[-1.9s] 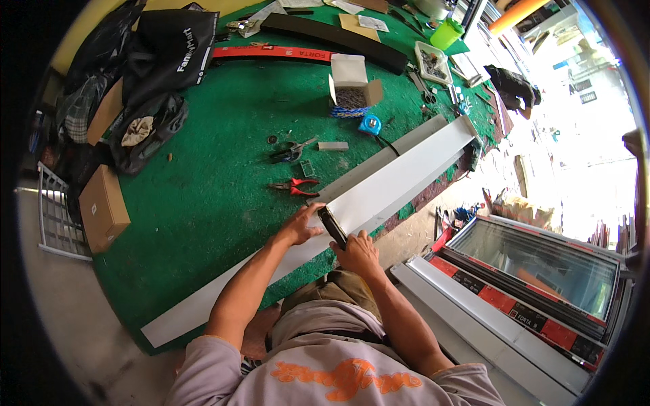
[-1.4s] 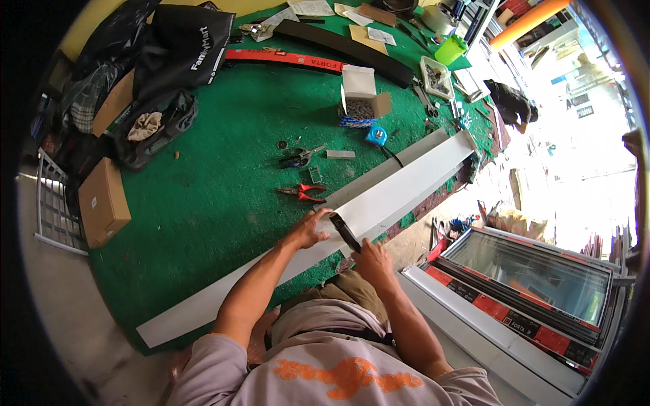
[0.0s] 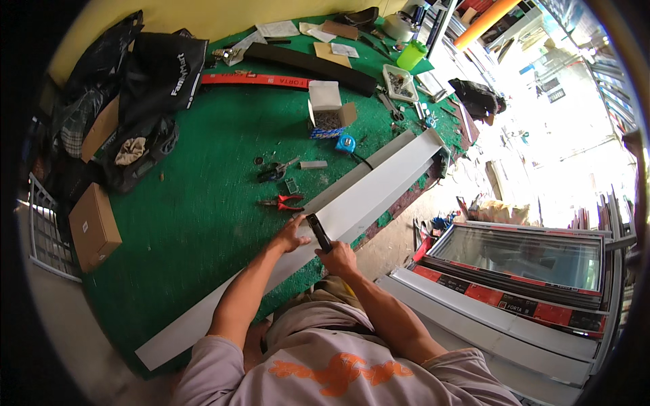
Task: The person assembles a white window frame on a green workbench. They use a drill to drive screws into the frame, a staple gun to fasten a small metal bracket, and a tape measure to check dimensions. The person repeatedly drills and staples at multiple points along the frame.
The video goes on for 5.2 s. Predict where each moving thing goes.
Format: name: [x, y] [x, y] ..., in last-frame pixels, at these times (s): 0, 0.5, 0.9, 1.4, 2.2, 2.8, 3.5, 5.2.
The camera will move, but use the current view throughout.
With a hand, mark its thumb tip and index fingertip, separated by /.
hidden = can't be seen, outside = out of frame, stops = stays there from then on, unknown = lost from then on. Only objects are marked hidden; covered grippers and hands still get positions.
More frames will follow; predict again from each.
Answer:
long white frame profile: [323, 225] [315, 232] [333, 227] [377, 207] [415, 133] [362, 74] [442, 104] [476, 195]
yellow hand riveter (staple gun): [321, 235] [393, 233] [405, 273] [411, 248] [401, 182] [396, 148] [378, 114] [378, 114]
left hand: [308, 241]/[306, 216] [278, 262]/[265, 256] [279, 272]/[260, 262] [306, 259]/[295, 249] [322, 249]/[323, 247] [320, 285]/[302, 295] [424, 228]/[399, 211] [418, 291]/[392, 294]
right hand: [317, 250]/[327, 252] [381, 238]/[387, 246] [396, 272]/[401, 278] [404, 248]/[405, 256] [395, 190]/[402, 189] [394, 154]/[395, 147] [386, 185]/[381, 183] [402, 234]/[371, 230]

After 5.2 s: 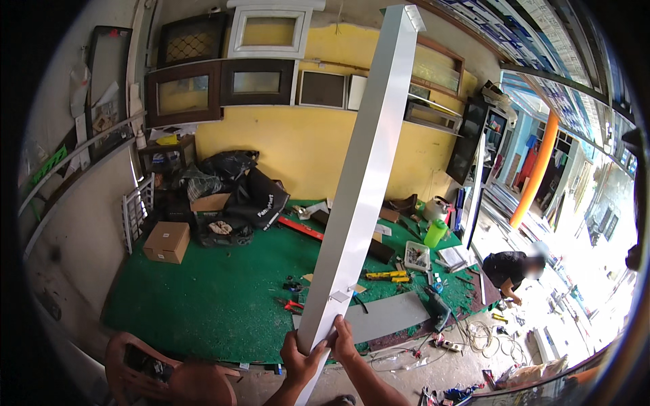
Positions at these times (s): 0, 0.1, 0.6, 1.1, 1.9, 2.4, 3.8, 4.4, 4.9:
long white frame profile: [342, 254] [339, 248] [298, 237] [260, 290] [272, 349] [308, 352] [303, 355] stops
small metal angle bracket: [323, 294] [323, 294] [323, 294] [323, 294] [323, 294] [323, 294] [334, 304] [366, 313] [374, 310]
left hand: [325, 341]/[305, 332] [324, 333]/[306, 322] [315, 264]/[303, 259] [273, 281]/[268, 281] [241, 342]/[245, 341] [229, 344]/[235, 344] [327, 293]/[330, 298] [359, 311]/[360, 316] [367, 307]/[366, 313]
right hand: [338, 316]/[325, 316] [335, 312]/[323, 312] [347, 334]/[350, 324] [383, 389]/[396, 355] [381, 337]/[375, 310] [363, 340]/[359, 318] [398, 311]/[394, 313] [375, 305]/[377, 307] [384, 301]/[385, 304]

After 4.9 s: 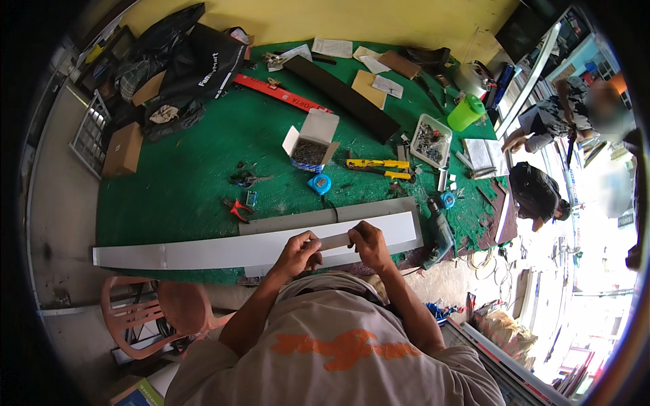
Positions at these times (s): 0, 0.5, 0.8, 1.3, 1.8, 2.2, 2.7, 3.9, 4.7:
small metal angle bracket: [334, 242] [333, 246] [332, 239] [337, 250] [335, 255] [361, 257] [411, 219] [396, 230] [396, 230]
left hand: [319, 241]/[319, 248] [320, 246]/[319, 252] [318, 242]/[319, 249] [321, 250]/[320, 258] [324, 255]/[322, 258] [347, 252]/[351, 247] [367, 241]/[365, 236] [398, 247]/[394, 213] [400, 246]/[396, 213]
right hand: [351, 232]/[353, 233] [346, 235]/[350, 238] [361, 223]/[363, 235] [352, 239]/[356, 242] [346, 257]/[353, 261] [380, 262]/[382, 262] [413, 229]/[415, 229] [442, 246]/[444, 250] [436, 241]/[439, 246]

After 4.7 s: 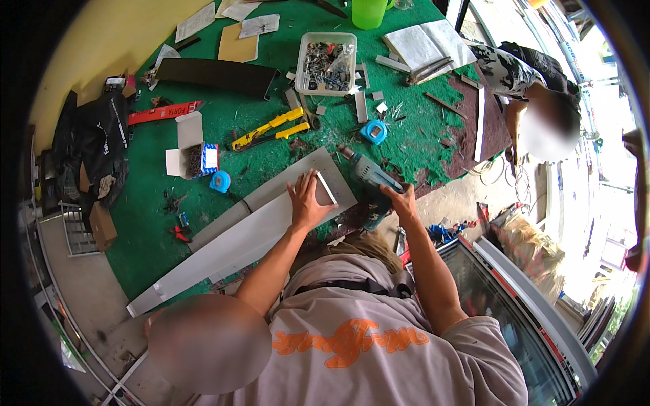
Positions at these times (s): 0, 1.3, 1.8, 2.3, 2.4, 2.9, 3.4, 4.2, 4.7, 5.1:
teal electric drill: [375, 178] [440, 187] [412, 197] [361, 222] [356, 221] [346, 221] [331, 223] stops
right hand: [382, 186]/[396, 184] [452, 205]/[439, 201] [420, 220]/[423, 201] [371, 246]/[373, 209] [366, 245]/[368, 208] [355, 246]/[358, 210] [342, 252]/[344, 210] [336, 257]/[341, 210] [337, 247]/[333, 218] [336, 248]/[330, 219]

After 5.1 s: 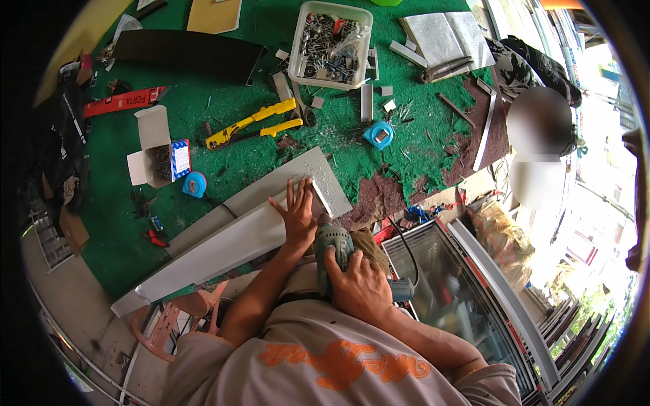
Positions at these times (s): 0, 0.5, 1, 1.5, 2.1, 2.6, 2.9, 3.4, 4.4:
yellow hand riveter (staple gun): [255, 123] [255, 123] [255, 123] [255, 123] [255, 123] [255, 123] [255, 125] [262, 129] [308, 265]
teal electric drill: [333, 250] [336, 250] [337, 248] [337, 244] [390, 171] [379, 157] [381, 164] stops
left hand: [331, 215]/[306, 181] [321, 210]/[311, 179] [328, 207]/[313, 178] [326, 207]/[313, 178] [331, 212]/[312, 175] [333, 211]/[310, 174] [331, 218]/[302, 178] [182, 151]/[178, 144] [152, 145]/[157, 150]
right hand: [339, 278]/[333, 247] [339, 275]/[333, 245] [343, 279]/[335, 242] [343, 273]/[330, 237] [403, 185]/[390, 173] [395, 177]/[397, 173] [287, 136]/[286, 114] [273, 151]/[268, 143] [311, 258]/[321, 247]

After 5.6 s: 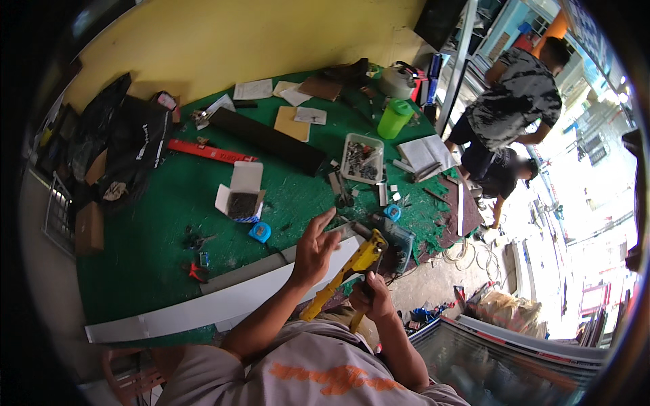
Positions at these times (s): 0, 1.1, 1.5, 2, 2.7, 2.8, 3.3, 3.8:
yellow hand riveter (staple gun): [353, 274] [413, 310] [405, 308] [405, 316] [407, 313] [406, 312] [402, 309] [381, 292]
small metal angle bracket: hidden [366, 253] [373, 262] [357, 250] [382, 276] [364, 252] [360, 255] [360, 249]
left hand: [332, 232]/[334, 225] [360, 261]/[358, 234] [367, 280]/[371, 244] [360, 263]/[345, 239] [377, 288]/[376, 259] [365, 259]/[353, 236] [361, 267]/[353, 249] [360, 266]/[358, 242]
right hand: [373, 273]/[365, 289] [420, 297]/[413, 302] [408, 297]/[402, 301] [409, 307]/[402, 310] [410, 304]/[404, 308] [409, 302]/[404, 306] [404, 299]/[399, 304] [376, 291]/[379, 296]

